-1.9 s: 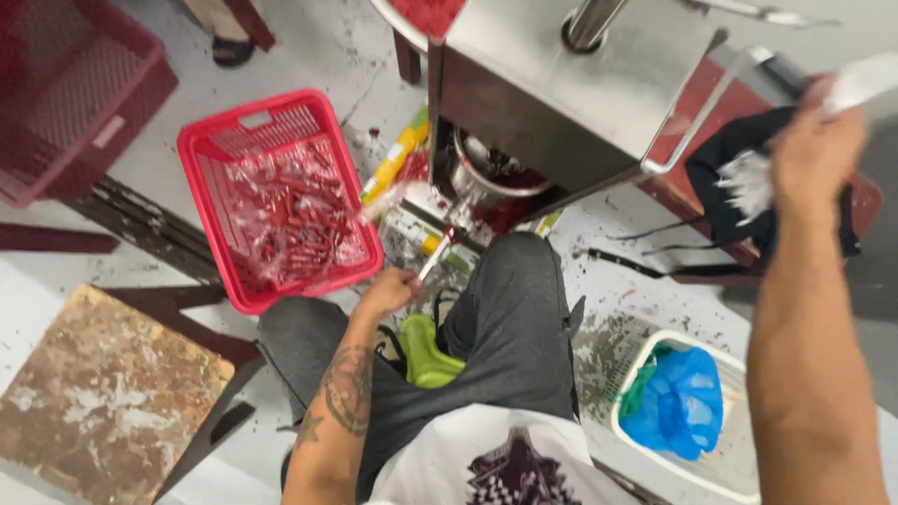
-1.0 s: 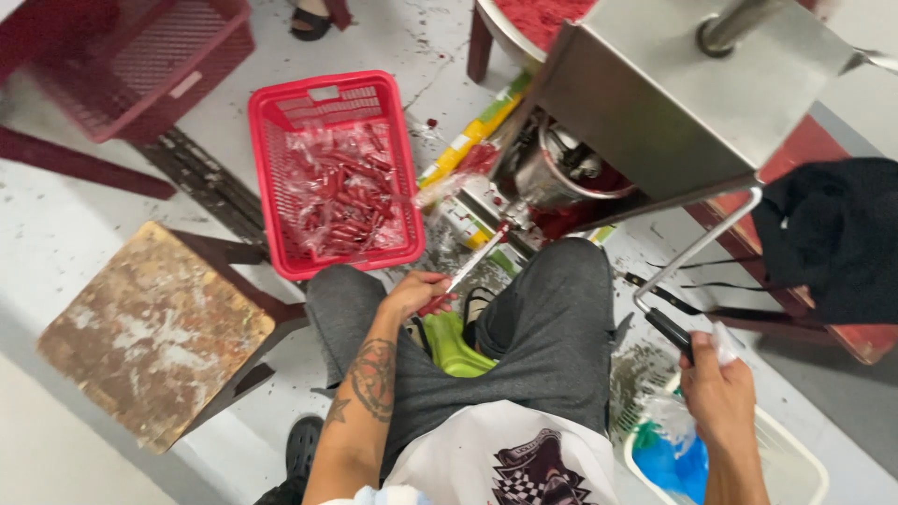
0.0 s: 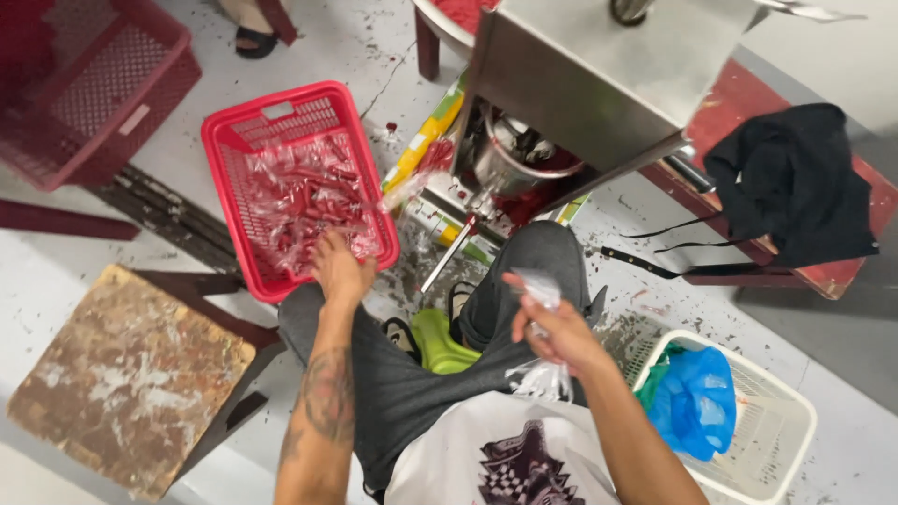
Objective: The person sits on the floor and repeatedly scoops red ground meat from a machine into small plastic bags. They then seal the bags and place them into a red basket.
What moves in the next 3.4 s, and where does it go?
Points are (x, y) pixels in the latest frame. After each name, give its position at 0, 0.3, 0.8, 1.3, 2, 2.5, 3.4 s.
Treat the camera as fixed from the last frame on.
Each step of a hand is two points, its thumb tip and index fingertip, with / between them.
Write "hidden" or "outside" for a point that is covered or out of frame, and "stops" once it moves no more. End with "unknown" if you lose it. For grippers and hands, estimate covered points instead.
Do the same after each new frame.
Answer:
bundle of empty clear plastic bags: (540, 330) (523, 323) (527, 329) (520, 333) (515, 335) (557, 313) (561, 309)
small clear plastic bag: hidden hidden (489, 291) (481, 292) (479, 292) (455, 334) (396, 287)
left hand: (385, 262)/(351, 239) (504, 309)/(499, 297) (487, 301)/(488, 282) (476, 298)/(474, 280) (480, 311)/(478, 282) (445, 301)/(435, 297) (400, 308)/(411, 300)
right hand: (523, 277)/(504, 323) (509, 301)/(503, 337) (503, 306)/(499, 301) (494, 322)/(495, 302) (492, 315)/(491, 312) (561, 267)/(538, 275) (570, 267)/(545, 277)

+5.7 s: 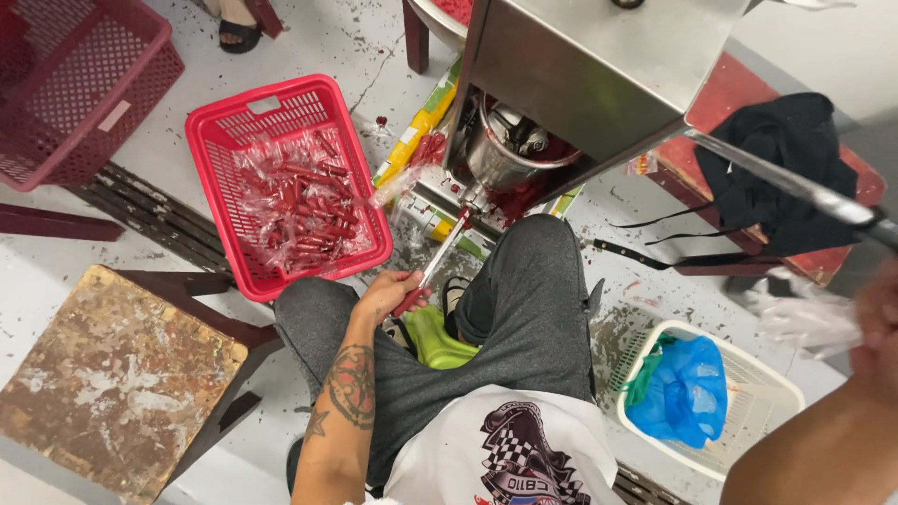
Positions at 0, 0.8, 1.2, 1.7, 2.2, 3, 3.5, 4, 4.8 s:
metal crank with black grip: (877, 229) (623, 243) (641, 214) stops
bundle of empty clear plastic bags: (828, 320) (635, 314) (528, 314) (515, 312) (516, 311) (552, 295) (504, 307) (506, 310) (558, 295)
small clear plastic bag: hidden hidden hidden hidden (487, 290) (449, 310) (427, 278) (458, 305) (368, 274)
left hand: (423, 273)/(426, 284) (421, 286)/(418, 292) (480, 300)/(479, 289) (493, 287)/(489, 288) (475, 286)/(473, 277) (434, 288)/(435, 284) (401, 253)/(389, 241) (450, 289)/(437, 296) (393, 297)/(395, 290)
right hand: (895, 282)/(890, 312) (628, 290)/(631, 292) (500, 322)/(503, 302) (492, 318)/(502, 329) (495, 301)/(501, 300) (528, 275)/(531, 265) (471, 301)/(478, 294) (482, 298)/(481, 284) (547, 259)/(537, 260)

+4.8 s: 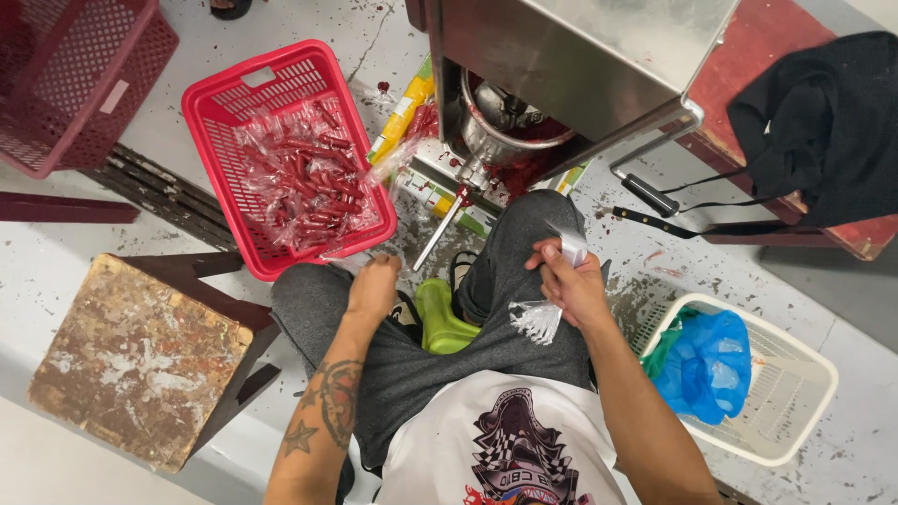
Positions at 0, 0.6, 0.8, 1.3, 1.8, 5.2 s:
metal crank with black grip: (650, 195) (641, 191) (633, 204) (632, 202) (653, 195) (831, 257)
bundle of empty clear plastic bags: (557, 283) (677, 209) (667, 222) (664, 225) (447, 302) (865, 315)
small clear plastic bag: (368, 257) (442, 231) (408, 272) (423, 275) (421, 272) (406, 283)
left hand: (394, 279)/(395, 272) (443, 227)/(441, 240) (408, 247)/(402, 250) (413, 242)/(423, 251) (418, 271)/(411, 263) (420, 278)/(425, 278)
right hand: (546, 245)/(536, 245) (659, 200)/(664, 187) (650, 215)/(650, 202) (646, 220)/(652, 201) (417, 280)/(423, 277) (866, 325)/(878, 262)

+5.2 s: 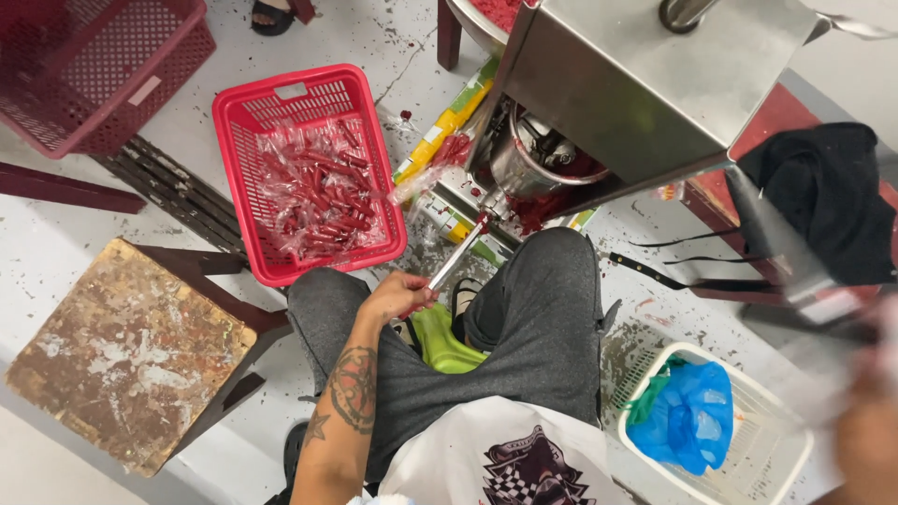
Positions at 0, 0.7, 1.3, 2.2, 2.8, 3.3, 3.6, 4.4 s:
metal crank with black grip: (831, 304) (654, 279) stops
bundle of empty clear plastic bags: (863, 358) (516, 315) (515, 323) (493, 317) (521, 330) (515, 331) (512, 332) (521, 330)
small clear plastic bag: hidden hidden hidden hidden hidden (482, 311) (475, 304) (488, 330)
left hand: (432, 294)/(436, 295) (471, 311)/(475, 300) (467, 301)/(456, 293) (489, 315)/(477, 310) (485, 323)/(488, 292) (473, 298)/(465, 286) (481, 314)/(480, 289) (469, 302)/(457, 305)
right hand: (864, 367)/(875, 310) (500, 318)/(505, 315) (493, 328)/(495, 322) (486, 343)/(491, 335) (502, 310)/(504, 323) (492, 318)/(491, 318) (492, 314)/(490, 311) (513, 307)/(505, 317)

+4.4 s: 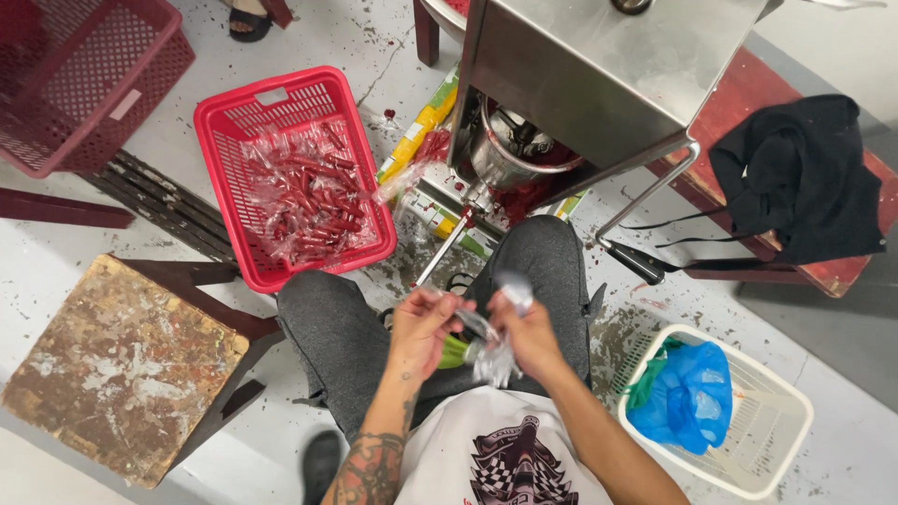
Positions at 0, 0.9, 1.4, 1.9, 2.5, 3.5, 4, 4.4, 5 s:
metal crank with black grip: (636, 262) (636, 262) (615, 303) (640, 243) (666, 181) (803, 77) stops
bundle of empty clear plastic bags: (507, 323) (552, 307) (644, 330) (666, 267) (688, 202) (517, 310) (498, 309) (486, 301) (499, 313)
small clear plastic bag: (474, 324) (415, 282) (435, 269) (427, 274) (409, 295) (319, 224) hidden hidden hidden
left hand: (453, 297)/(441, 301) (418, 295)/(416, 293) (451, 260)/(442, 257) (441, 264)/(438, 270) (426, 273)/(429, 280) (371, 252)/(355, 232) (478, 294)/(466, 286) (484, 288)/(474, 288) (443, 275)/(438, 285)
right hand: (498, 300)/(491, 310) (552, 273)/(535, 279) (621, 313)/(632, 296) unknown

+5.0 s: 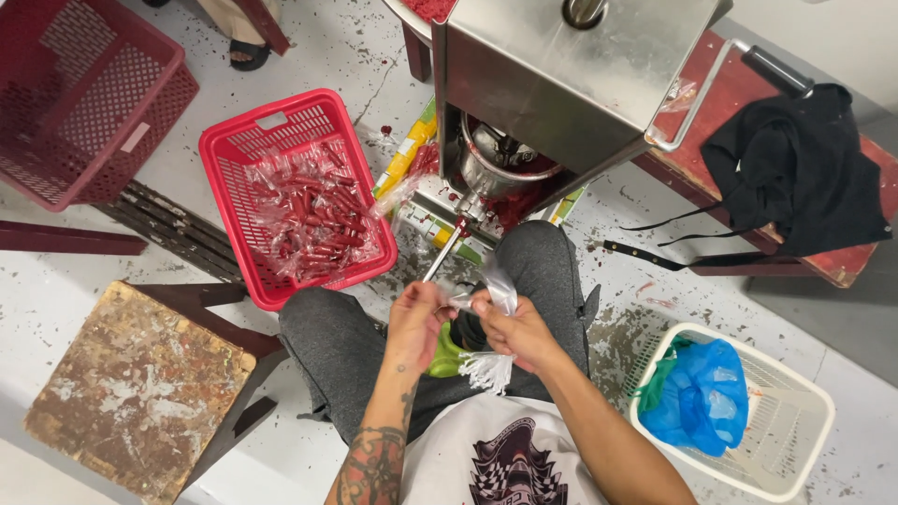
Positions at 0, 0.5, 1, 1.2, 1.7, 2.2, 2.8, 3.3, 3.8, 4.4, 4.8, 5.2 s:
metal crank with black grip: (777, 72) (777, 72) (777, 72) (777, 72) (777, 72) (777, 72) (777, 72) (777, 72) (754, 74) (618, 284) (639, 327) (611, 269)
bundle of empty clear plastic bags: (497, 320) (496, 319) (490, 319) (487, 319) (478, 325) (528, 306) (557, 292) (554, 292) (766, 121) (646, 319) (682, 353) (641, 307)
small clear plastic bag: (456, 299) (468, 305) (457, 304) (452, 302) (437, 303) (441, 351) (384, 283) (428, 275) (440, 262) (420, 293) (411, 307) (405, 313)
left hand: (440, 286)/(436, 295) (462, 293)/(466, 290) (447, 294)/(446, 289) (437, 294)/(431, 292) (427, 313)/(424, 293) (428, 311)/(414, 308) (385, 303)/(393, 295) (434, 276)/(432, 284) (435, 279)/(433, 263) (429, 278)/(436, 283) (420, 289)/(426, 293) (421, 294)/(424, 295)
right hand: (476, 305)/(476, 307) (475, 306)/(473, 304) (465, 312)/(468, 318) (462, 313)/(467, 321) (454, 312)/(456, 317) (535, 272)/(519, 290) (561, 253)/(544, 268) (569, 254)/(549, 264) (764, 89)/(767, 80) (633, 281)/(652, 324) (666, 328)/(686, 377) (622, 280)/(626, 299)

